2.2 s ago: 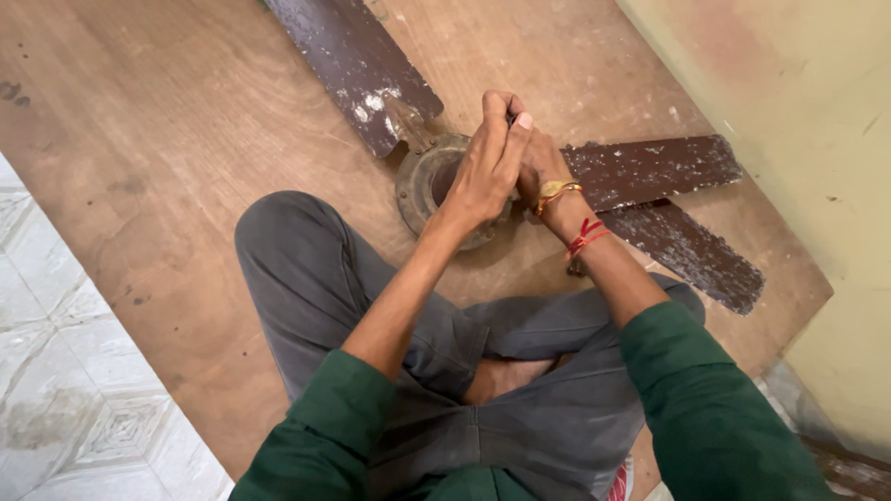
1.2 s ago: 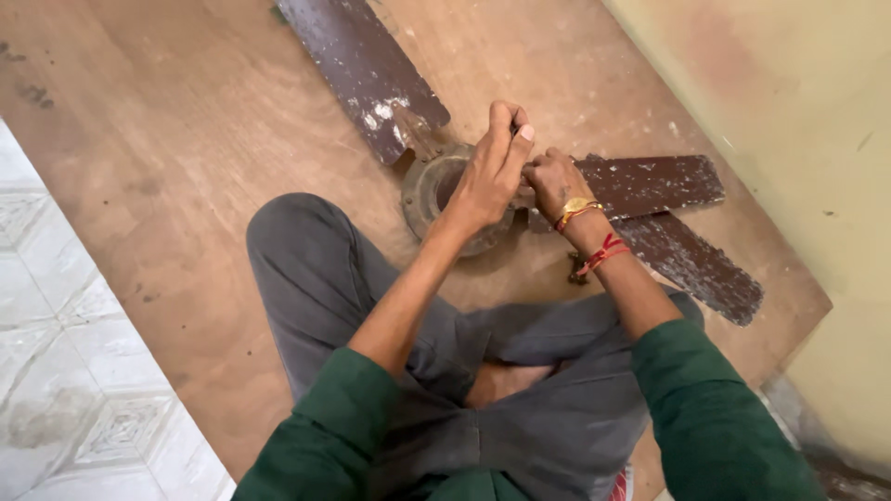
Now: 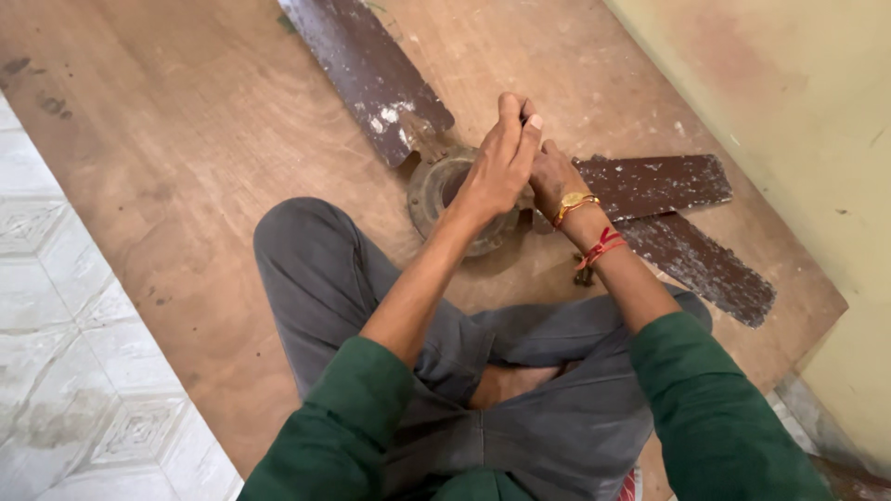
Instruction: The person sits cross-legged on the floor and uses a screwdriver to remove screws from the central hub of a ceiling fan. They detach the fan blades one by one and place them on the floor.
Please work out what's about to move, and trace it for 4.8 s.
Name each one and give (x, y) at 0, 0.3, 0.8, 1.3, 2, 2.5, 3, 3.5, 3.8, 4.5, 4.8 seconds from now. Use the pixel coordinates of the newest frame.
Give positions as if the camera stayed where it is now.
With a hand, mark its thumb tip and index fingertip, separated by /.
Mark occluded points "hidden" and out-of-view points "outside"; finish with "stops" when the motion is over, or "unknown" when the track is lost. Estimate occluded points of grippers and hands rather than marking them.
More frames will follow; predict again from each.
ceiling fan motor hub with rod and attached blade: (450, 198) (449, 198) (448, 196) (448, 195) (458, 191) (467, 193) stops
small yellow screwdriver: hidden hidden hidden hidden (539, 213) (520, 207) stops
left hand: (531, 116)/(526, 112) (532, 118)/(526, 113) (531, 117)/(526, 113) (531, 115)/(526, 110) (536, 118)/(529, 115) (546, 119)/(539, 116) stops
right hand: (527, 187)/(510, 172) (533, 181)/(525, 173) (519, 177)/(516, 162) (524, 184)/(519, 167) (519, 209)/(531, 212) (511, 209)/(516, 204) (508, 211)/(516, 206) (510, 214)/(518, 206) (506, 208)/(519, 215) stops

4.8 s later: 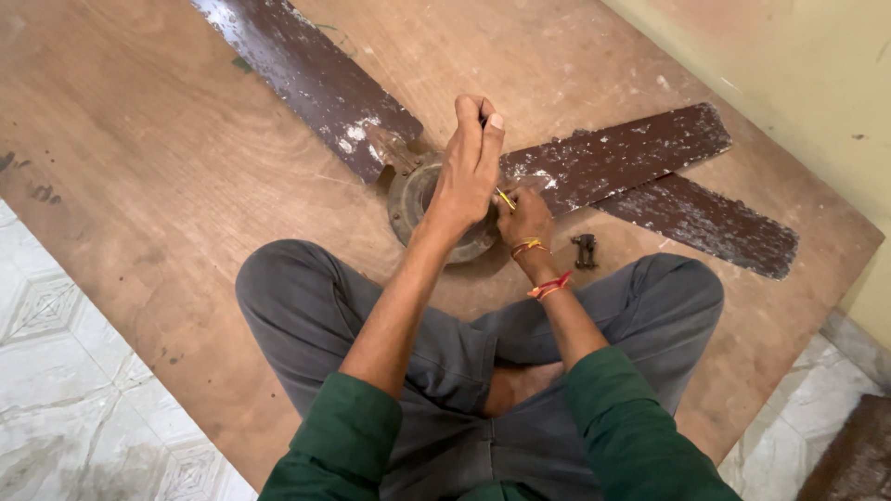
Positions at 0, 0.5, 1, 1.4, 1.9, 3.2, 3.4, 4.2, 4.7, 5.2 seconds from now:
ceiling fan motor hub with rod and attached blade: (429, 206) (428, 204) (430, 203) (429, 203) (432, 211) (447, 224) (448, 223) (430, 210) stops
small yellow screwdriver: (507, 199) (509, 198) (503, 192) (510, 174) (532, 258) (544, 258) (534, 261) (506, 185) stops
right hand: (496, 195)/(509, 199) (495, 199)/(505, 196) (503, 203)/(510, 195) (510, 194)/(510, 182) (540, 253)/(531, 250) (533, 259)/(532, 256) (537, 263)/(536, 260) (494, 185)/(503, 185) (496, 188)/(492, 182) (490, 178)/(497, 172)

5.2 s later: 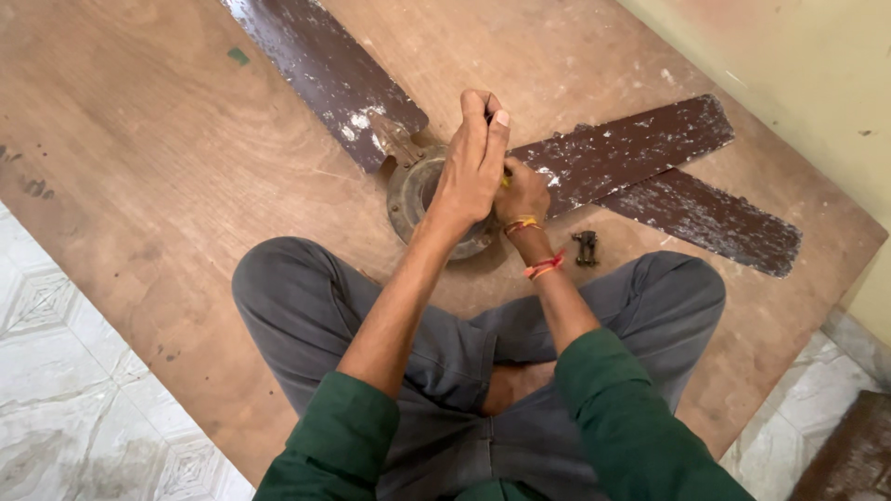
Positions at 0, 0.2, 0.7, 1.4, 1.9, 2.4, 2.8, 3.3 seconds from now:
right hand: (493, 172)/(500, 166) (511, 176)/(515, 174) (499, 185)/(503, 184) (497, 176)/(498, 177) (502, 184)/(495, 171) (497, 183)/(505, 172) (506, 187)/(503, 170) (501, 184)/(509, 186)

